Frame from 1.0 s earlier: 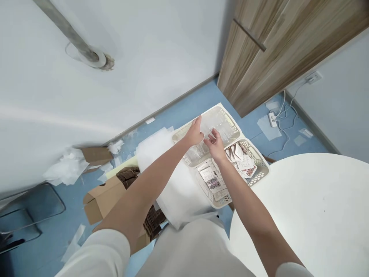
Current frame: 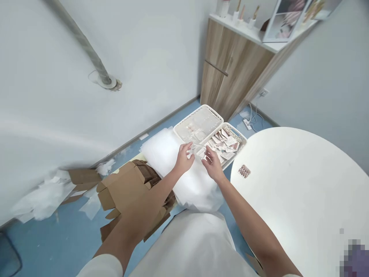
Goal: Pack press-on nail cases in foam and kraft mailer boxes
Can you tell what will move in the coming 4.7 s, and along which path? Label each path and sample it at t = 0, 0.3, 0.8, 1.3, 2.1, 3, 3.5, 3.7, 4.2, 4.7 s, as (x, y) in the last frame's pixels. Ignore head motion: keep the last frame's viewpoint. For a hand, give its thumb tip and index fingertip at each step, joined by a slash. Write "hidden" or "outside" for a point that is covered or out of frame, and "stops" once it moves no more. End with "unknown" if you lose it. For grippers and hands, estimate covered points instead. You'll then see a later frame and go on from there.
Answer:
clear hinged plastic case: (198, 151) (214, 186) (261, 238) (302, 255) (320, 265) (328, 270) outside outside (334, 271) (324, 262)
left hand: (193, 155)/(193, 143) (206, 188)/(210, 176) (255, 237)/(257, 218) (300, 250)/(292, 226) (304, 270)/(321, 247) outside/(327, 253) outside/(334, 261) outside/(335, 261) (325, 273)/(315, 250) (317, 274)/(306, 249)
right hand: (203, 160)/(207, 146) (219, 198)/(224, 182) (281, 258)/(277, 238) outside/(321, 271) outside outside outside outside outside/(351, 276) (358, 275)/(329, 257)

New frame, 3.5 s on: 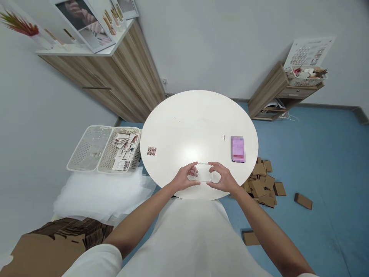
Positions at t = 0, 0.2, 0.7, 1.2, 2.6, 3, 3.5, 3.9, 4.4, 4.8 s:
clear hinged plastic case: (203, 172) (204, 172) (201, 169) (201, 168) (196, 166) (197, 160) stops
left hand: (200, 184)/(199, 163) (200, 184)/(199, 163) (196, 175)/(195, 166) (195, 180)/(193, 169) (191, 178)/(189, 170) (191, 175)/(189, 167) (179, 178)/(180, 172) (154, 162)/(156, 156) (148, 158)/(151, 148) (148, 158)/(151, 149)
right hand: (209, 184)/(209, 173) (210, 183)/(210, 172) (208, 174)/(208, 163) (212, 159)/(206, 162) (200, 178)/(202, 170) (201, 174)/(204, 165) (204, 171)/(207, 164) (181, 164)/(182, 159) (155, 158)/(158, 147) (156, 158)/(157, 149)

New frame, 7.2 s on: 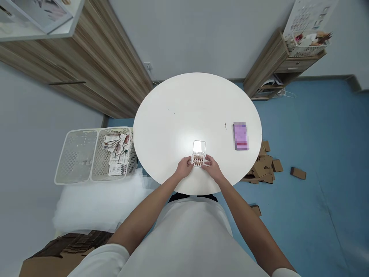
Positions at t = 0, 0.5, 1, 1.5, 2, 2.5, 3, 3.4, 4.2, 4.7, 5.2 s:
clear hinged plastic case: (198, 154) (193, 161) (191, 170) (197, 173) (200, 173) (205, 169) (210, 166) (202, 163) (148, 154) (144, 146) (144, 145)
card of press-on nails: (198, 160) (192, 167) (190, 178) (196, 181) (200, 174) (205, 169) (210, 167) (202, 163) (148, 154) (144, 148) (143, 148)
left hand: (193, 166)/(193, 159) (187, 167)/(187, 161) (183, 178)/(184, 171) (187, 181)/(189, 175) (192, 174)/(192, 170) (197, 173)/(200, 173) (206, 174)/(204, 181) (194, 170)/(194, 165) (146, 160)/(144, 154) (145, 155)/(141, 148) (146, 156)/(138, 148)
right hand: (202, 166)/(206, 155) (200, 172)/(203, 160) (203, 171)/(202, 164) (206, 167)/(205, 160) (210, 170)/(207, 162) (214, 171)/(214, 163) (216, 169)/(218, 161) (209, 165)/(211, 159) (150, 159)/(157, 149) (146, 155)/(152, 143) (146, 157)/(154, 141)

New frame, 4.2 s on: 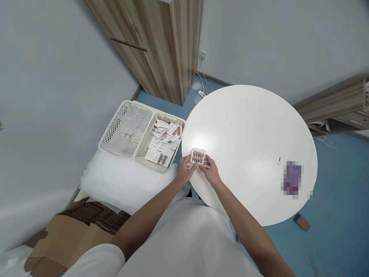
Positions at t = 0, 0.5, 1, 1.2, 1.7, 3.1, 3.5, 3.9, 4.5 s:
clear hinged plastic case: (198, 157) (193, 146) stops
card of press-on nails: (198, 157) (192, 148) (191, 147) (192, 146) stops
left hand: (196, 163)/(192, 154) (193, 156)/(188, 146) (193, 157)/(186, 145) (194, 160)/(185, 147) (197, 190)/(193, 179) (133, 202)/(135, 191) (133, 179)/(140, 178) (133, 183)/(137, 184) (134, 188)/(134, 185)
right hand: (200, 165)/(205, 155) (193, 156)/(200, 145) (193, 158)/(203, 144) (194, 164)/(203, 148) (205, 186)/(204, 174) (150, 191)/(147, 179) (147, 183)/(141, 173) (142, 191)/(134, 183) (135, 178)/(135, 178)

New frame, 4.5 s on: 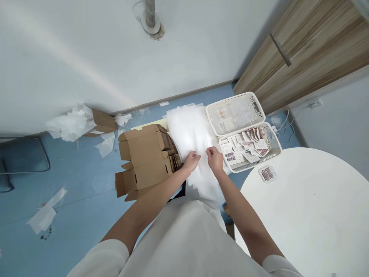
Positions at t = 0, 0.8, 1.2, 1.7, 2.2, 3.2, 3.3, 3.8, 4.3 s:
white foam sheet: (196, 148) (204, 156) (227, 174) (251, 218) (282, 238) (265, 218) (265, 218) (259, 220) (259, 220)
left hand: (200, 156)/(197, 152) (203, 174)/(199, 164) (220, 183)/(211, 166) (252, 219)/(254, 202) (295, 240)/(304, 226) (273, 231)/(278, 223) (273, 231)/(278, 223) (269, 230)/(276, 221) (260, 181)/(262, 167)
right hand: (209, 151)/(207, 151) (223, 177)/(219, 160) (247, 210)/(254, 196) (274, 258)/(281, 247) outside (284, 260)/(290, 251) (284, 260)/(290, 251) (288, 263)/(296, 256) (268, 202)/(272, 194)

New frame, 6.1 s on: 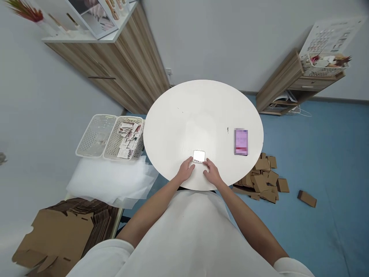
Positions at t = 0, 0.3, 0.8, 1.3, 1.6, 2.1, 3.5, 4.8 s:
clear hinged plastic case: (199, 157) (196, 161) (196, 161) (196, 161) (196, 161) (196, 161) (191, 174) (193, 165)
left hand: (193, 166)/(193, 158) (188, 180)/(190, 170) (183, 177)/(185, 173) (181, 170)/(183, 172) (180, 164)/(181, 166) (181, 164)/(184, 160) (187, 179)/(189, 175) (187, 160)/(189, 158)
right hand: (206, 171)/(203, 163) (203, 179)/(202, 173) (200, 176)/(198, 177) (207, 177)/(205, 177) (207, 169)/(206, 172) (207, 170)/(205, 164) (194, 180)/(194, 176) (202, 163)/(199, 160)

